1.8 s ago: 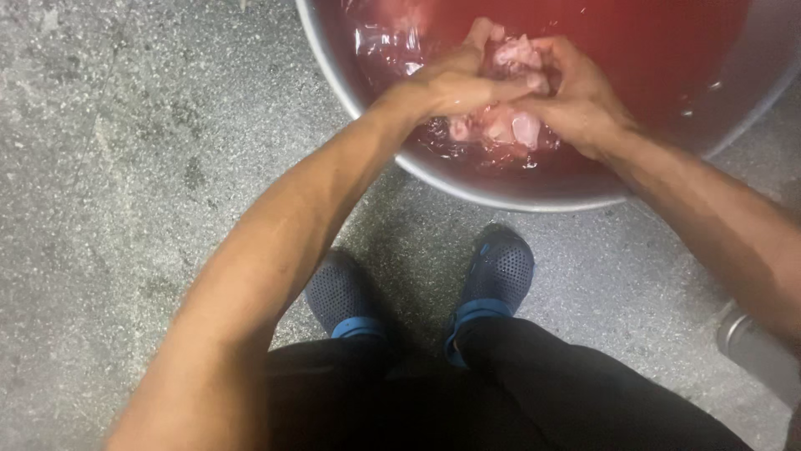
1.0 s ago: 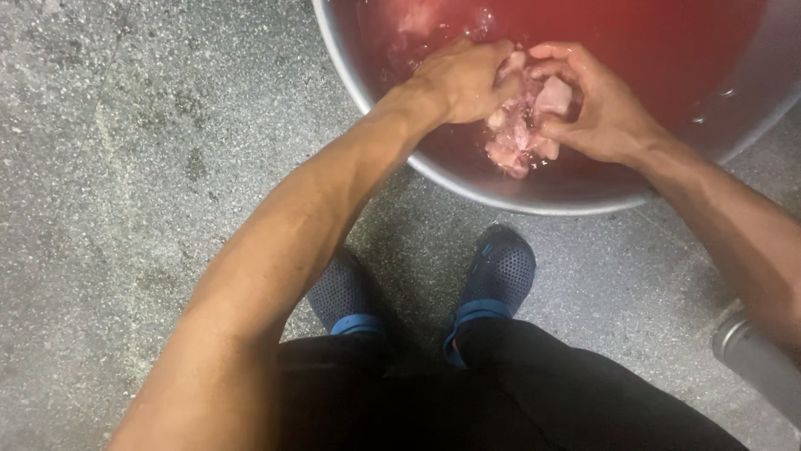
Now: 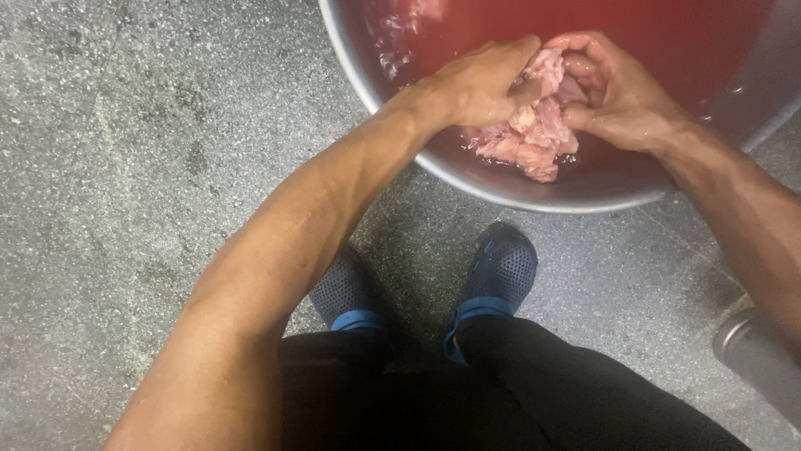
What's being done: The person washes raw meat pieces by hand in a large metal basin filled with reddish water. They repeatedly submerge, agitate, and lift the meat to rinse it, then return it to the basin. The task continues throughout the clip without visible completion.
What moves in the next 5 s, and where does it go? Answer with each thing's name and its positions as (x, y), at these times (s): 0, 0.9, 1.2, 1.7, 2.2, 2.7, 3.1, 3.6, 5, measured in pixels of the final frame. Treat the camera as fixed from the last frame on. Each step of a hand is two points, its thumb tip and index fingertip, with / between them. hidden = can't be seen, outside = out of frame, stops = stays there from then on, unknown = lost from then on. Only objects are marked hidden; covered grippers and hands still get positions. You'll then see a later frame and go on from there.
ragged clump of raw meat: (533, 118) (526, 119) (525, 120) (542, 112) (535, 108) (542, 105) (544, 114) (554, 119) (548, 110)
left hand: (538, 87)/(524, 71) (541, 73)/(523, 65) (547, 70)/(532, 41) (517, 118)/(533, 31) (519, 110)/(529, 38) (518, 99)/outside (529, 102)/(541, 22) (529, 101)/(544, 56) (517, 96)/(532, 60)
right hand: (566, 121)/(547, 51) (559, 129)/(543, 45) (562, 127)/(546, 41) (535, 102)/(540, 38) (535, 91)/(543, 25) (560, 85)/(554, 39) (558, 94)/(539, 60) (582, 93)/(571, 61) (548, 87)/(551, 54)

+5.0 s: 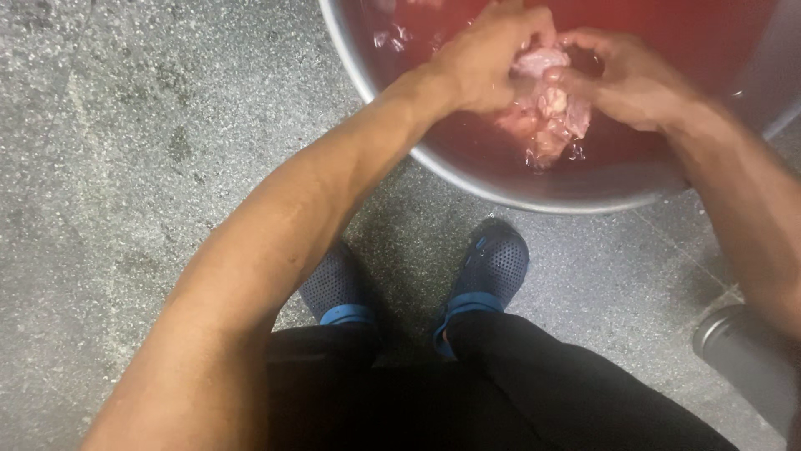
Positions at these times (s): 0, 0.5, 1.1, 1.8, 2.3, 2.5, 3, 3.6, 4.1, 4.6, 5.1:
ragged clump of raw meat: (548, 105) (536, 111) (533, 111) (534, 109) (528, 112) (528, 116) (526, 114) (525, 112) (544, 93) (554, 70) (567, 59)
left hand: (517, 90)/(533, 53) (504, 90)/(544, 56) (507, 105)/(534, 60) (516, 98)/(532, 57) (552, 104)/(536, 56) (559, 94)/(529, 87) (543, 90)/(526, 61) (539, 68)/(523, 56) (494, 72)/(513, 31) (540, 37)/(519, 12) (511, 23)/(515, 31)
right hand: (549, 82)/(552, 48) (554, 79)/(545, 49) (543, 81)/(534, 56) (541, 89)/(541, 51) (551, 93)/(545, 50) (540, 112)/(543, 43) (536, 111)/(531, 65) (543, 116)/(535, 69) (544, 102)/(555, 67) (563, 85)/(591, 12) (595, 71)/outside

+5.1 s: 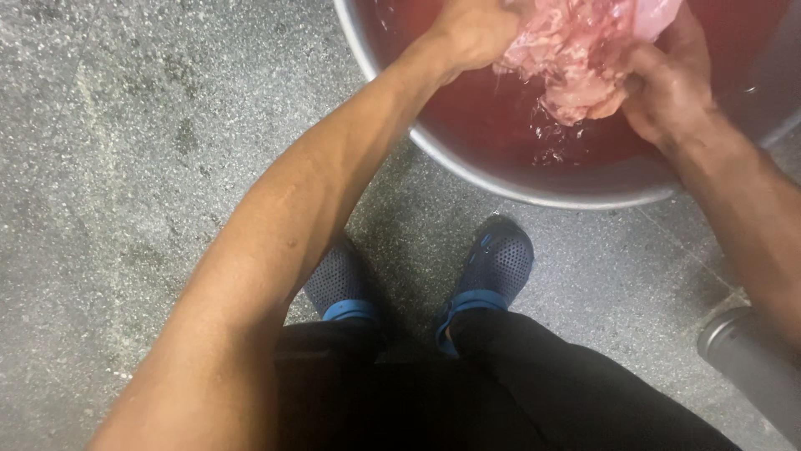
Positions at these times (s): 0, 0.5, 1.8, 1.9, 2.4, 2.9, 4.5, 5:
ragged clump of raw meat: (578, 50) (586, 48) (521, 94) (517, 92) (510, 90) (527, 90) (531, 97) (549, 92)
left hand: (521, 14)/(525, 22) outside (509, 78)/(523, 55) (506, 72)/(521, 53) (507, 84)/(532, 31) (514, 77)/(517, 42) (535, 88)/(534, 36) unknown
right hand: (608, 61)/outside (624, 69)/(611, 13) (521, 93)/outside (515, 84)/(520, 19) (521, 77)/(516, 52) (540, 60)/(531, 36) unknown

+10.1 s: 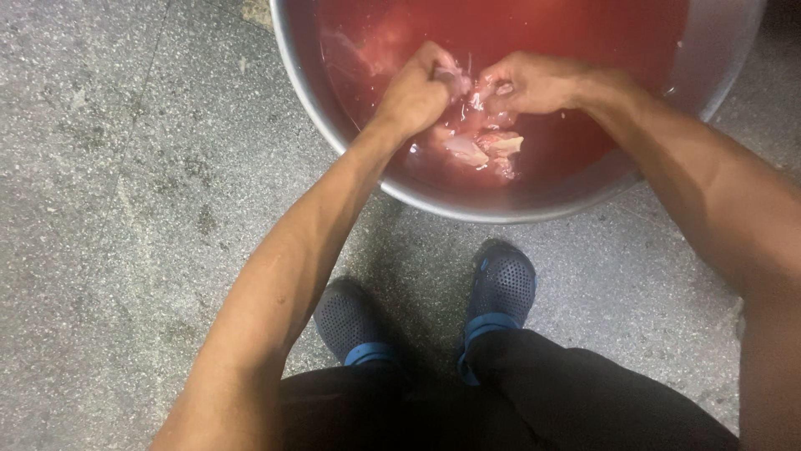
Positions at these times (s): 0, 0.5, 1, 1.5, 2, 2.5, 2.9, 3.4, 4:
ragged clump of raw meat: (482, 132) (487, 143) (488, 147) (489, 144) (493, 153) (483, 159) (486, 154) (488, 148) (480, 140)
small piece of raw meat: hidden hidden hidden hidden (492, 110) (516, 97) (525, 68) (490, 55) hidden
left hand: (452, 82)/(451, 75) (483, 134)/(463, 52) (468, 164)/(464, 98) (469, 165)/(459, 95) (480, 183)/(464, 105) (468, 152)/(470, 108) (468, 155)/(470, 121) (458, 162)/(478, 114) (458, 71)/(458, 75)
right hand: (489, 112)/(483, 110) (485, 132)/(481, 121) (481, 131)/(482, 120) (484, 122)/(474, 115) (484, 119)/(478, 124) (504, 96)/(502, 90) (534, 75)/(525, 46) (530, 66)/(528, 51) (497, 110)/(489, 101)

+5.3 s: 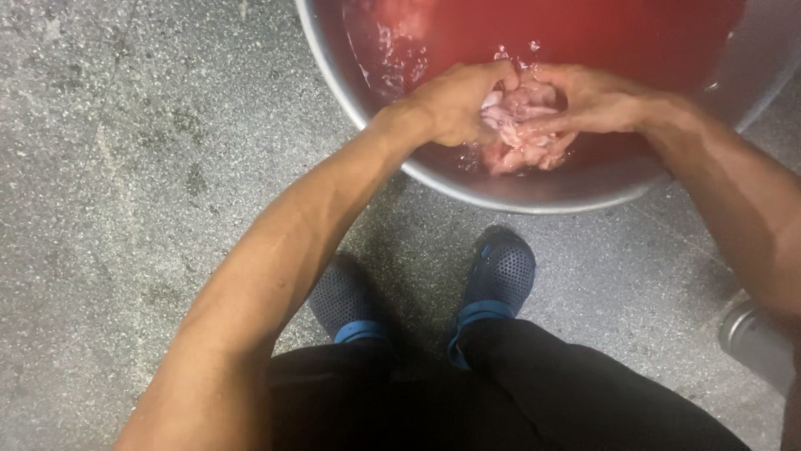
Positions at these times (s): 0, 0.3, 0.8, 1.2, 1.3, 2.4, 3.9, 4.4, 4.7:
ragged clump of raw meat: (526, 125) (548, 127) (551, 134) (546, 119) (546, 119) hidden hidden hidden hidden
large lump of pink raw meat: (404, 15) (404, 15) (426, 20) (445, 24) (450, 18) (487, 63) (487, 67) (479, 69) (488, 72)
left hand: (502, 145)/(512, 95) (529, 124)/(501, 103) (423, 43)/(420, 22) (421, 73)/outside (423, 78)/outside outside (458, 56)/(450, 43) (438, 67)/(441, 50) (443, 70)/(442, 51)
right hand: (528, 137)/(516, 91) (552, 133)/(554, 91) (529, 121)/(535, 81) (460, 67)/outside (458, 69)/outside (517, 4)/(508, 5) outside (570, 25)/(579, 3) (556, 79)/(545, 33)

